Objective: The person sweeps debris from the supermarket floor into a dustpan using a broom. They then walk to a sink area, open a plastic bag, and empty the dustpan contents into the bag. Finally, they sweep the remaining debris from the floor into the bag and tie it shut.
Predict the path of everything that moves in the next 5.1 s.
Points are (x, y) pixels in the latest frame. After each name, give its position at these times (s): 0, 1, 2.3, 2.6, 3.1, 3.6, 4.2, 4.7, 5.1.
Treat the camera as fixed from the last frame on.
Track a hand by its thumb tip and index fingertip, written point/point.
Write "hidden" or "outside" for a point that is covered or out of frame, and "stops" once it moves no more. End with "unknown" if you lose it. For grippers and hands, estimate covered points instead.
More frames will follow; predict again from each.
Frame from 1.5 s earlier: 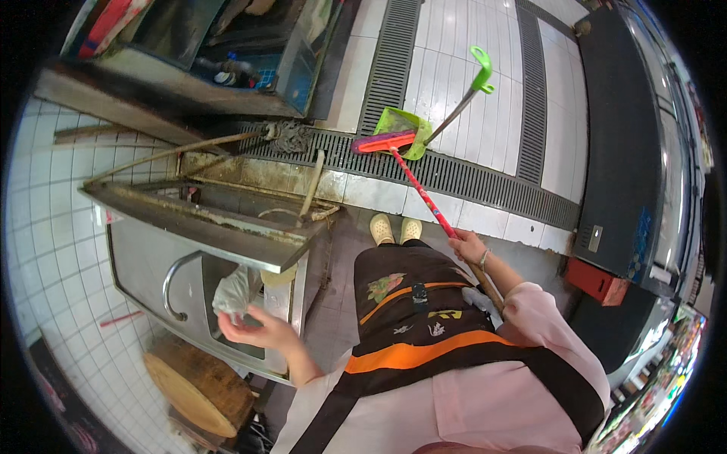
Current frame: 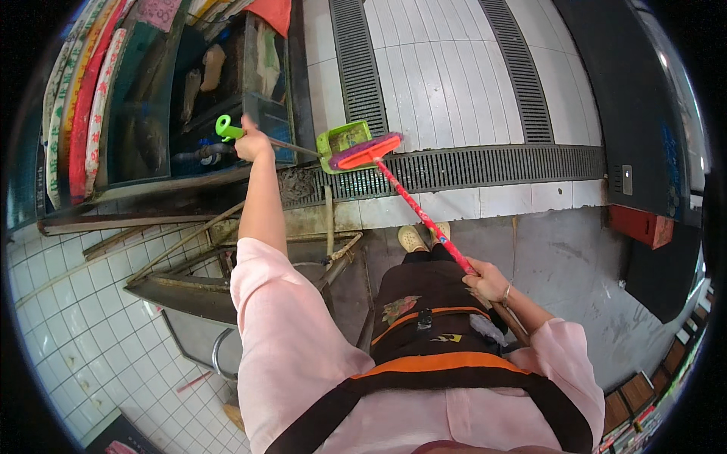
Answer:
red broom with purple bristles: (416, 207) (410, 150) (393, 161) (396, 161) (403, 143) (396, 140) (395, 101) (399, 102) (382, 134)
green long-handled dustpan: (338, 143) (340, 158) (339, 158) (337, 157) (339, 153) (338, 153) (333, 155) (333, 154) (332, 163)
left hand: (246, 116)/(257, 128) (268, 150)/(278, 166) (272, 149)/(279, 162) (274, 147)/(280, 161) (273, 148)/(279, 162) (276, 148)/(281, 162) (288, 149)/(292, 161) (289, 148)/(292, 158) (294, 145)/(297, 154)
right hand: (466, 279)/(460, 262) (476, 172)/(464, 159) (432, 196)/(432, 183) (437, 200)/(437, 187) (445, 180)/(448, 172) (439, 174)/(442, 167) (445, 85)/(442, 79) (448, 90)/(448, 83) (434, 125)/(434, 118)

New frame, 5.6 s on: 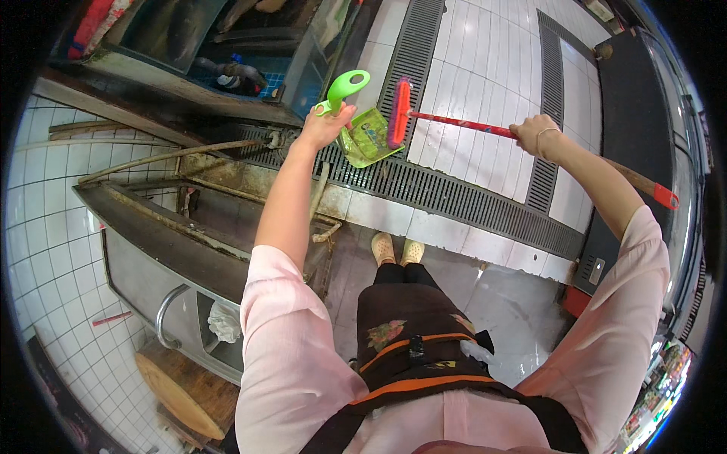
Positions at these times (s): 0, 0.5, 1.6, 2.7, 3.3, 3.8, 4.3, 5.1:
red broom with purple bristles: (466, 124) (467, 132) (472, 152) (445, 164) (453, 162) (472, 172) (466, 161) (468, 153)
green long-handled dustpan: (366, 138) (366, 138) (365, 139) (372, 145) (383, 158) (385, 166) (393, 166) (380, 157)
white plastic bag: (224, 322) (224, 322) (224, 322) (224, 322) (224, 322) (224, 322) (224, 322) (232, 304)
left hand: (353, 110)/(347, 120) (352, 108)/(345, 120) (349, 106)/(342, 120) (355, 113)/(351, 129) (374, 143)/(368, 160) (370, 147)/(370, 162) (395, 183)/(344, 158) (245, 307)/(235, 307)
right hand: (521, 145)/(520, 137) (521, 148)/(520, 144) (528, 182)/(528, 175) (483, 205)/(484, 201) (496, 195)/(498, 191) (519, 206)/(521, 200) (514, 194)/(517, 188) (521, 167)/(523, 160)

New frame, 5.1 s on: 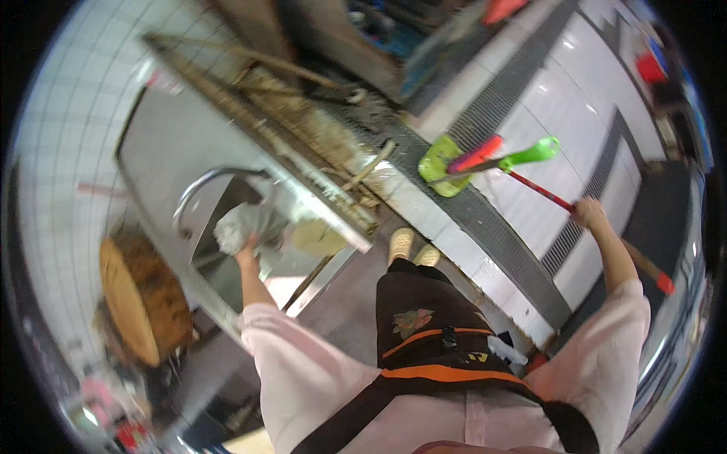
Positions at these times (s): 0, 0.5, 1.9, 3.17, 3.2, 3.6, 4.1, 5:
red broom with purple bristles: (536, 188) (535, 214) (517, 233) (516, 235) (517, 235) (516, 238) (515, 239) (523, 246)
white plastic bag: (244, 227) (220, 254) (461, 189) (455, 192) (454, 193) (447, 197) (453, 192) (460, 178)
left hand: (257, 236)/(243, 232) (213, 265)/(201, 264) (453, 182)/(440, 175) (448, 176)/(441, 170) (448, 174)/(441, 169) (446, 171)/(441, 170) (451, 177)/(449, 162) (460, 158)/(459, 141)
right hand: (573, 218)/(575, 214) (571, 271)/(572, 263) (545, 288)/(551, 293) (549, 294)/(555, 297) (550, 294)/(556, 297) (548, 302)/(554, 304) (548, 303)/(554, 305) (559, 311)/(564, 311)

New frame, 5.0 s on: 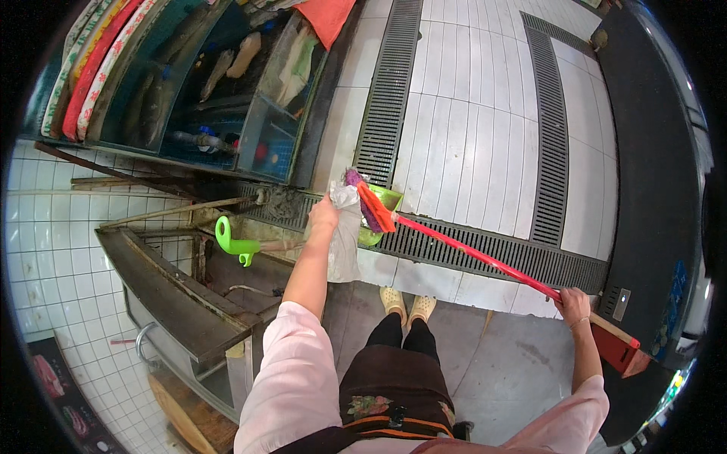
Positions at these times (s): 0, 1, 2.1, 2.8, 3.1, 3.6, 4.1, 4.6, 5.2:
red broom with purple bristles: (471, 252) (480, 235) (445, 155) (497, 191) (538, 243) (532, 278) (528, 283) (522, 279) (501, 271)
white plastic bag: (344, 232) (353, 252) (363, 246) (404, 245) (449, 258) (457, 237) (444, 222) (426, 233) (406, 237)
left hand: (339, 211)/(330, 195) (349, 231)/(341, 216) (354, 244)/(341, 221) (396, 243)/(383, 221) (442, 251)/(430, 237) (436, 220)/(438, 226) (423, 207)/(419, 211) (408, 216)/(404, 219) (381, 231)/(385, 236)
right hand: (557, 301)/(564, 299) (568, 299)/(575, 296) (505, 172)/(521, 166) (571, 240)/(592, 240) (586, 346)/(599, 353) (556, 390)/(565, 400) (547, 391)/(555, 401) (540, 389)/(547, 400) (535, 379)/(544, 389)

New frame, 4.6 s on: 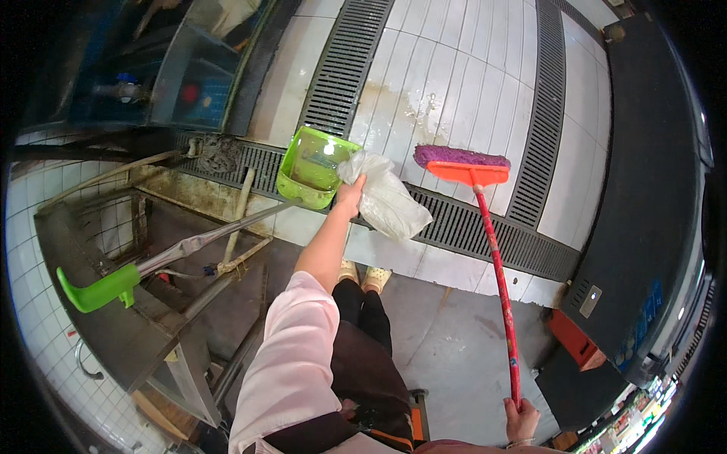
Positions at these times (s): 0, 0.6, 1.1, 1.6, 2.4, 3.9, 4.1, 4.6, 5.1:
red broom with purple bristles: (500, 272) (478, 262) (475, 255) (473, 251) (455, 244) (406, 176) (394, 164) (395, 179) (439, 267)
white plastic bag: (386, 197) (362, 201) (357, 181) (354, 180) (357, 187) (241, 376) (223, 380) (168, 392) (192, 402)
left hand: (366, 176)/(361, 178) (331, 192)/(336, 197) (326, 184)/(339, 183) (320, 185)/(332, 179) (328, 185)/(341, 179) (246, 394)/(232, 388) (217, 397)/(209, 385) (174, 412)/(159, 401) unknown
right hand: (509, 402)/(515, 412) (505, 394)/(514, 405) (504, 395)/(512, 404) (502, 395)/(511, 404) (494, 390)/(502, 398) (439, 234)/(452, 255) (444, 260)/(454, 285) (424, 250)/(436, 266) (463, 375)/(468, 381)

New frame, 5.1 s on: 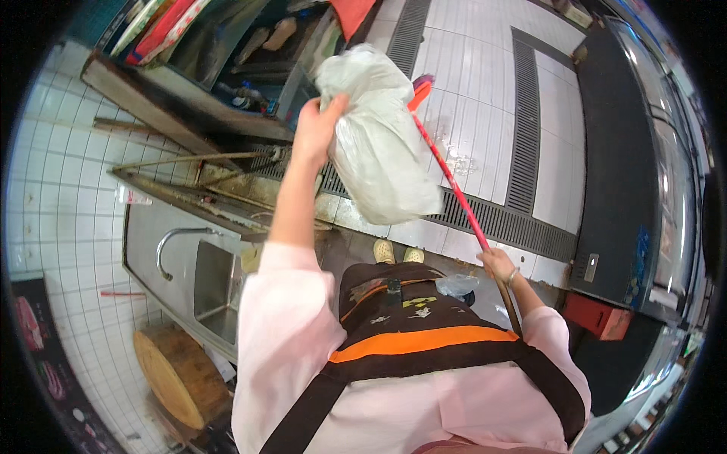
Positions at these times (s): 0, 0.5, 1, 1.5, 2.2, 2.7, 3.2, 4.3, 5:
red broom with purple bristles: (449, 176) (449, 209) (464, 205) (503, 226) (431, 131) (488, 209) (427, 131) (434, 145) (433, 151)
white plastic bag: (375, 136) (348, 77) (323, 60) (305, 150) (285, 242) (294, 249) (295, 260) (296, 260) (304, 239)
left hand: (344, 96)/(344, 99) (344, 48)/(342, 62) (334, 51)/(329, 65) (293, 102)/(295, 110) (257, 214)/(262, 215) (268, 219)/(273, 218) (268, 233)/(272, 232) (278, 250)/(274, 240) (288, 248)/(287, 236)
right hand: (480, 256)/(485, 264) (482, 301)/(489, 303) (484, 289)/(484, 291) (523, 273)/(522, 280) (458, 163)/(464, 174) (523, 251)/(530, 264) (449, 155)/(457, 165) (465, 171)/(471, 177) (472, 191)/(475, 192)

